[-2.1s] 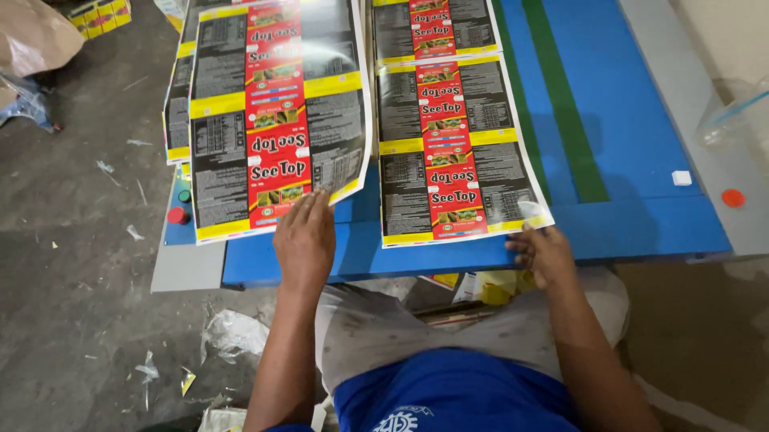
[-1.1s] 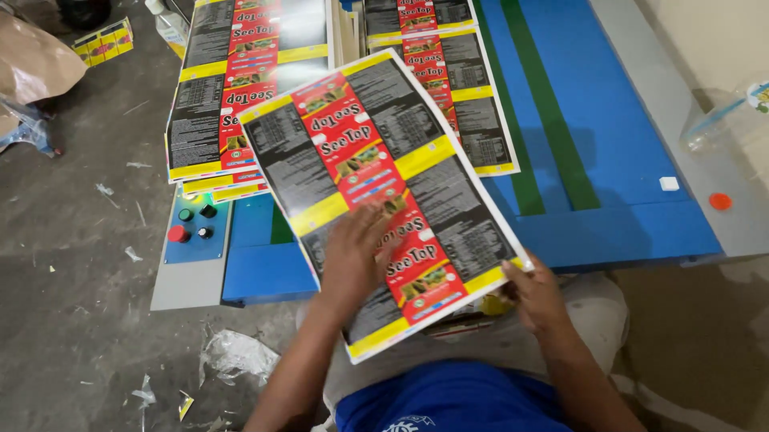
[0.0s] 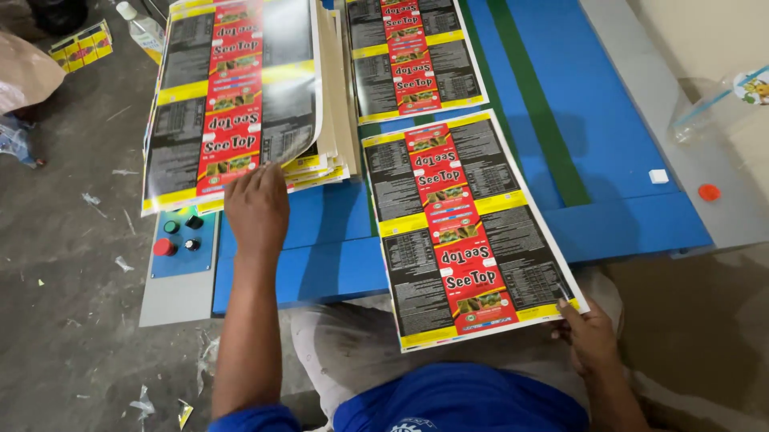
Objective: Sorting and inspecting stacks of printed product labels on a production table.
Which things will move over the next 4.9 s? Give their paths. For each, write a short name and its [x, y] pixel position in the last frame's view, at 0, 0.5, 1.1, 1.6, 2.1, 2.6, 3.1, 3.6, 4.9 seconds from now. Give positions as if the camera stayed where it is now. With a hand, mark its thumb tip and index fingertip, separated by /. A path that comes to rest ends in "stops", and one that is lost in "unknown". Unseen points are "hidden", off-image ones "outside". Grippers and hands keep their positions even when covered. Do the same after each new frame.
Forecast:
printed SeeTop label sheet: [452, 214] [433, 179] [404, 35] stops
printed SeeTop label sheet: [234, 82] [253, 113] [265, 128] [324, 176] [419, 173] [454, 199] [435, 200] [427, 159] [411, 53]
printed SeeTop label sheet: hidden hidden [235, 88] [235, 88] [235, 88] [237, 89] [255, 116] [255, 115] [428, 181]
left hand: [280, 171]/[279, 167] [304, 213]/[300, 209] [348, 246]/[344, 233] [438, 278]/[432, 257] [306, 187]/[287, 164] [300, 200]/[283, 175] [301, 209]/[297, 199] [308, 213]/[304, 203] [306, 190]/[284, 169]
right hand: [562, 303]/[557, 292] [529, 259]/[527, 245] [506, 247]/[515, 232] [447, 255]/[439, 252] [531, 258]/[527, 257] [549, 279]/[542, 280] [523, 291]/[517, 292] [500, 234]/[496, 235] [523, 272]/[522, 266]

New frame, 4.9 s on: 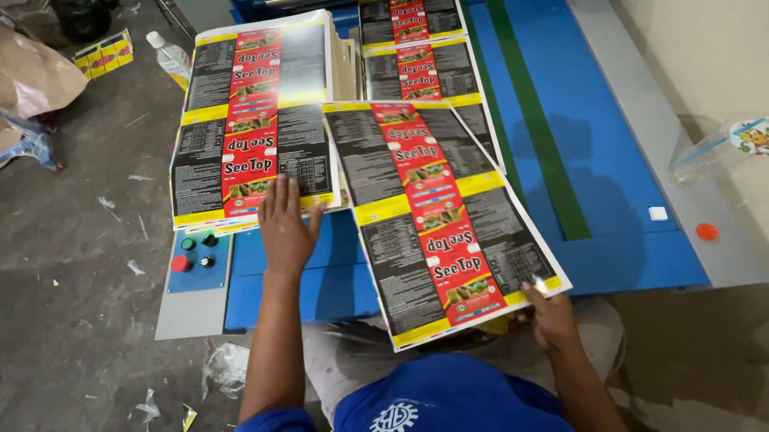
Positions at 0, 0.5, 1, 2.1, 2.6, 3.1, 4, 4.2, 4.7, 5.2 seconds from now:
printed SeeTop label sheet: [434, 196] [457, 222] [448, 216] [409, 85] stops
printed SeeTop label sheet: [254, 106] [255, 115] [280, 131] [347, 207] [456, 218] [459, 226] [440, 195] [439, 184] [417, 91] [417, 91]
printed SeeTop label sheet: hidden hidden hidden [216, 190] [216, 190] [256, 108] [265, 118] [266, 120] [331, 154] [393, 182]
left hand: [317, 203]/[296, 182] [292, 213]/[291, 200] [332, 227]/[329, 220] [353, 291]/[341, 275] [315, 222]/[278, 186] [288, 202]/[286, 189] [296, 217]/[296, 205] [287, 214]/[287, 200] [399, 265]/[402, 243] [365, 243]/[359, 220]
right hand: [527, 286]/[525, 280] [542, 307]/[539, 303] [523, 304]/[525, 297] [485, 263]/[490, 259] [559, 310]/[563, 296] [555, 314]/[554, 306] [512, 267]/[517, 259] [511, 258]/[511, 253] [456, 273]/[452, 253] [500, 263]/[498, 260]

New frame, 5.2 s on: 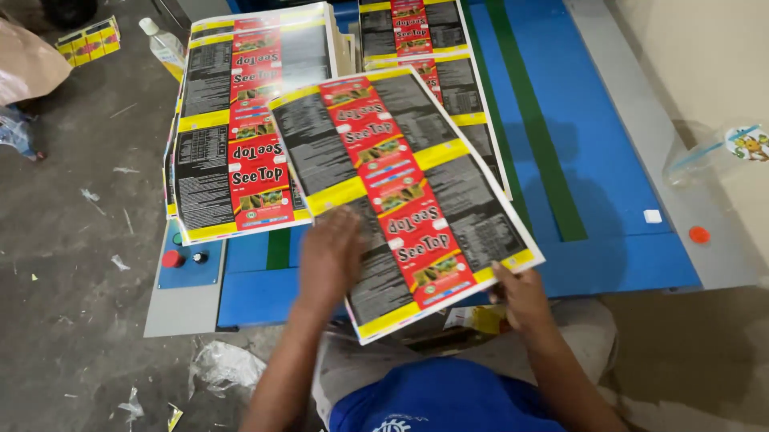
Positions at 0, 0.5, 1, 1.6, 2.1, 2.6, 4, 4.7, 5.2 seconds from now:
printed SeeTop label sheet: [393, 180] [461, 212] [455, 221] [438, 196] [411, 33] stops
printed SeeTop label sheet: [255, 110] [258, 109] [276, 135] [278, 141] [293, 145] [360, 186] [452, 223] [434, 155] [434, 155]
printed SeeTop label sheet: hidden hidden hidden hidden [245, 42] [245, 42] [264, 104] [276, 121] [335, 174]
left hand: [360, 241]/[355, 218] [312, 224]/[297, 194] [315, 225]/[311, 216] [322, 234]/[318, 225] [358, 245]/[356, 229] [429, 290]/[423, 264] [291, 199]/[289, 191] [313, 225]/[309, 214] [423, 287]/[422, 267]
right hand: [494, 265]/[493, 261] [542, 309]/[540, 307] [533, 316]/[531, 312] [499, 278]/[498, 280] [487, 279]/[483, 268] [461, 263]/[459, 256] [532, 318]/[529, 314] [506, 269]/[505, 264] [439, 270]/[433, 266]

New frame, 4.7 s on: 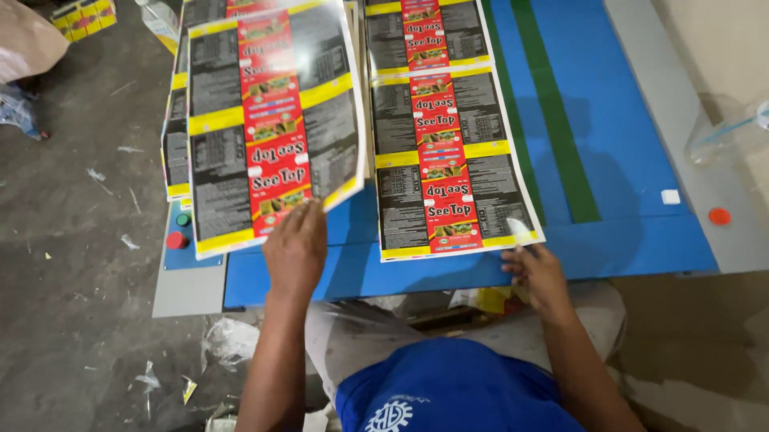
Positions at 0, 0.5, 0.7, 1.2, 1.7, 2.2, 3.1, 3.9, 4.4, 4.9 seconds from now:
printed SeeTop label sheet: [272, 106] [336, 159] [349, 162] [442, 182] [463, 204] [452, 197] [417, 7] stops
printed SeeTop label sheet: hidden [242, 73] [242, 73] [242, 73] [251, 89] [271, 106] [325, 154] [450, 178] [467, 200] [446, 201]
printed SeeTop label sheet: hidden hidden hidden hidden hidden hidden [241, 67] [241, 67] [251, 80] [268, 108]
left hand: [318, 212]/[313, 201] [433, 271]/[431, 251] [417, 264]/[409, 240] [316, 200]/[272, 164] [282, 187]/[281, 178] [317, 207]/[313, 201] [424, 260]/[423, 243] [326, 183]/[290, 151] [299, 182]/[296, 169] [329, 212]/[323, 201]
right hand: [518, 249]/[516, 244] [448, 253]/[442, 249] [473, 242]/[469, 232] [543, 276]/[540, 272] [551, 293]/[548, 287] [536, 286]/[533, 282] [469, 254]/[462, 243] [548, 273]/[547, 270] [556, 289]/[552, 284] [538, 296]/[534, 293]

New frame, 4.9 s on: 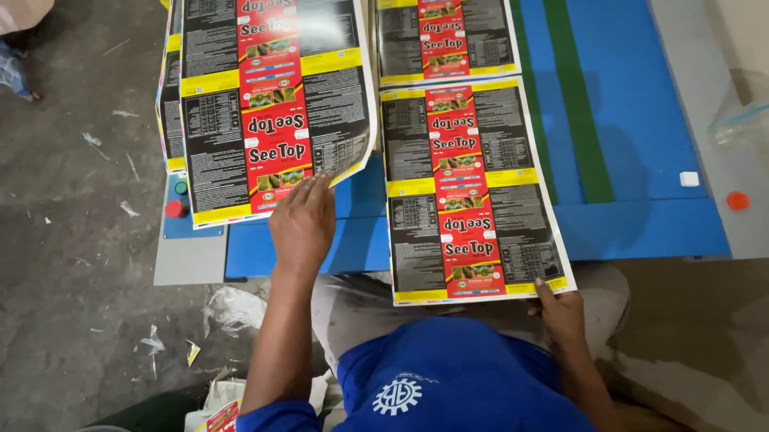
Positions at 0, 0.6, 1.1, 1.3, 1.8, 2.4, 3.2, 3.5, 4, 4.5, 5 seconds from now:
printed SeeTop label sheet: [460, 182] [439, 11] [439, 11] [439, 11] [439, 11] [439, 11] [439, 11] [439, 11] [439, 11] [439, 11] hidden
printed SeeTop label sheet: [269, 72] [273, 76] [352, 145] [370, 154] [464, 162] [476, 184] [447, 159] outside stops
printed SeeTop label sheet: hidden hidden [246, 35] [246, 35] [246, 35] [254, 48] [269, 85] [276, 87] [351, 151] [428, 173] [475, 176]
left hand: [330, 188]/[324, 176] [336, 197]/[333, 181] [455, 256]/[452, 236] [438, 255]/[435, 227] [329, 170]/[292, 137] [297, 158]/[292, 147] [334, 196]/[329, 187] [340, 203]/[336, 190] [457, 265]/[453, 243] [349, 173]/[341, 155] [329, 179]/[306, 145]
right hand: [537, 280]/[533, 278] [534, 240]/[533, 232] [466, 237]/[460, 233] [488, 234]/[484, 227] [547, 262]/[546, 256] [560, 278]/[556, 275] [525, 232]/[527, 228] [533, 247]/[535, 234] [467, 246]/[461, 239] [534, 254]/[528, 251] [560, 274]/[554, 271]

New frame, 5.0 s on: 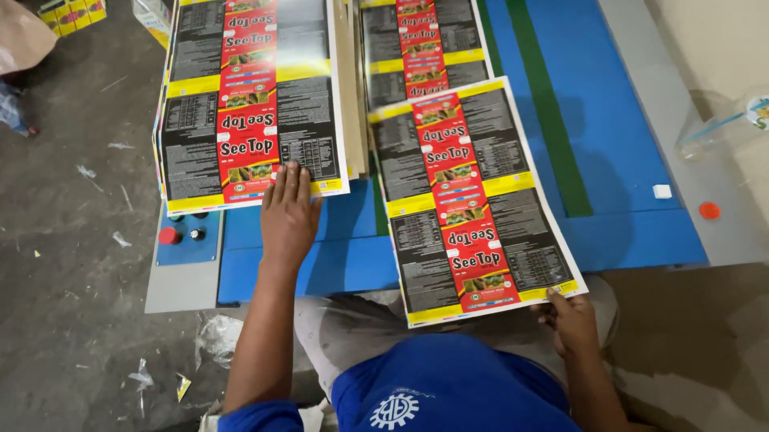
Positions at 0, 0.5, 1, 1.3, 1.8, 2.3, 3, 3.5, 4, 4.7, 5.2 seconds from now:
printed SeeTop label sheet: [460, 194] [452, 201] [431, 173] [416, 30] stops
printed SeeTop label sheet: [249, 79] [266, 95] [269, 104] [277, 112] [347, 175] [421, 185] [467, 196] [435, 190] [433, 134] stops
printed SeeTop label sheet: hidden hidden hidden hidden [244, 67] [244, 67] [253, 73] [266, 109] [268, 116] [350, 181] [412, 191]
left hand: [323, 200]/[301, 169] [320, 192]/[315, 184] [334, 212]/[329, 202] [351, 227]/[348, 212] [441, 284]/[444, 264] [333, 184]/[321, 162] [304, 178]/[302, 165] [330, 220]/[326, 208] [335, 225]/[331, 211] [453, 287]/[451, 262] [343, 193]/[335, 177]
right hand: [549, 290]/[543, 287] [544, 300]/[538, 297] [514, 255]/[511, 253] [520, 265]/[521, 253] [462, 267]/[454, 260] [535, 273]/[533, 261] [566, 298]/[562, 289] [534, 293]/[531, 280] [520, 251]/[525, 238] [463, 270]/[453, 266] [528, 272]/[522, 270]

